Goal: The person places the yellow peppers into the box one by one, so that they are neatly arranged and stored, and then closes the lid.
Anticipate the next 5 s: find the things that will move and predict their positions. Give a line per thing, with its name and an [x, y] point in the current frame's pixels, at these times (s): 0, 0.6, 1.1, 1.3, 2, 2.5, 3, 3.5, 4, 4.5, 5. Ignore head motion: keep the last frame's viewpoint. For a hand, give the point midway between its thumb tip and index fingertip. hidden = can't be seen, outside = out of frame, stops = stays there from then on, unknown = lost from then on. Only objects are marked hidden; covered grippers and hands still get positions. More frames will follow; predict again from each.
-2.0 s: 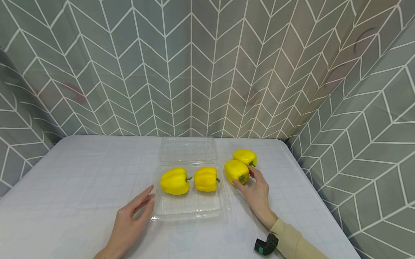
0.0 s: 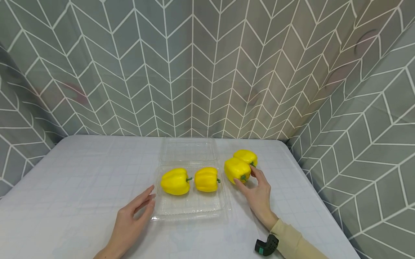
yellow bell pepper: [237, 170] [237, 167] [234, 166] [232, 165] [223, 169] [214, 171] [207, 175] [201, 178] [193, 182] [184, 187] [176, 194]
right hand: [241, 174] [242, 171] [239, 169] [238, 169] [229, 172] [220, 176] [214, 178] [208, 181] [201, 184] [193, 190] [184, 194]

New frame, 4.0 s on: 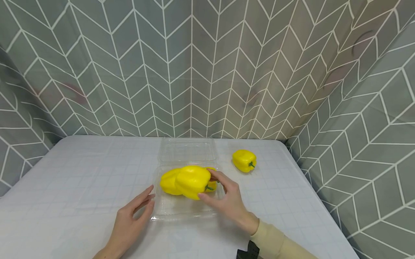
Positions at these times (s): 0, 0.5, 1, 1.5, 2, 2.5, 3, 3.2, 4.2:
yellow bell pepper: [193, 182] [184, 187] [175, 194] [173, 197] [172, 198] [172, 200] stops
right hand: [200, 184] [192, 189] [183, 193] [180, 196] [179, 198] stops

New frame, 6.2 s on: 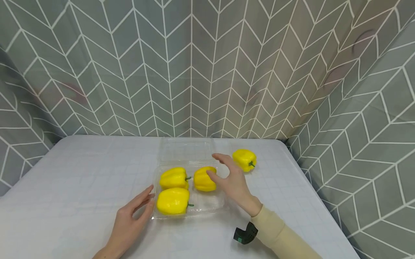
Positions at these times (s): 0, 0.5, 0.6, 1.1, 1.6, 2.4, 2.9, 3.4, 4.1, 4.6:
right hand: [209, 165] [226, 153] [228, 151] [237, 148] [240, 149] [242, 150] [242, 152] stops

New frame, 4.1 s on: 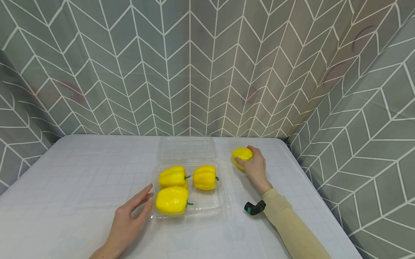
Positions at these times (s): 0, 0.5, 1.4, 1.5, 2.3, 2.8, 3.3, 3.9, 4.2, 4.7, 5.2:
yellow bell pepper: [243, 158] [243, 159] [243, 159] [243, 158] [236, 155] [230, 156] [225, 159] [224, 160] [220, 162] [217, 166] [218, 172]
right hand: [241, 153] [241, 153] [242, 153] [241, 153] [234, 150] [229, 150] [224, 153] [222, 154] [218, 157] [214, 160] [215, 167]

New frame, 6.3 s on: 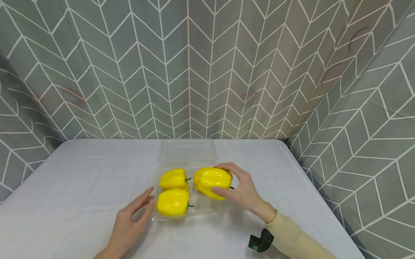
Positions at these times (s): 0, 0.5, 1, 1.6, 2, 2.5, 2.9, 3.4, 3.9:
yellow bell pepper: [215, 183] [212, 187] [208, 193] [207, 195] [207, 196] stops
right hand: [212, 180] [209, 183] [204, 191] [205, 193] [206, 192] [205, 194] stops

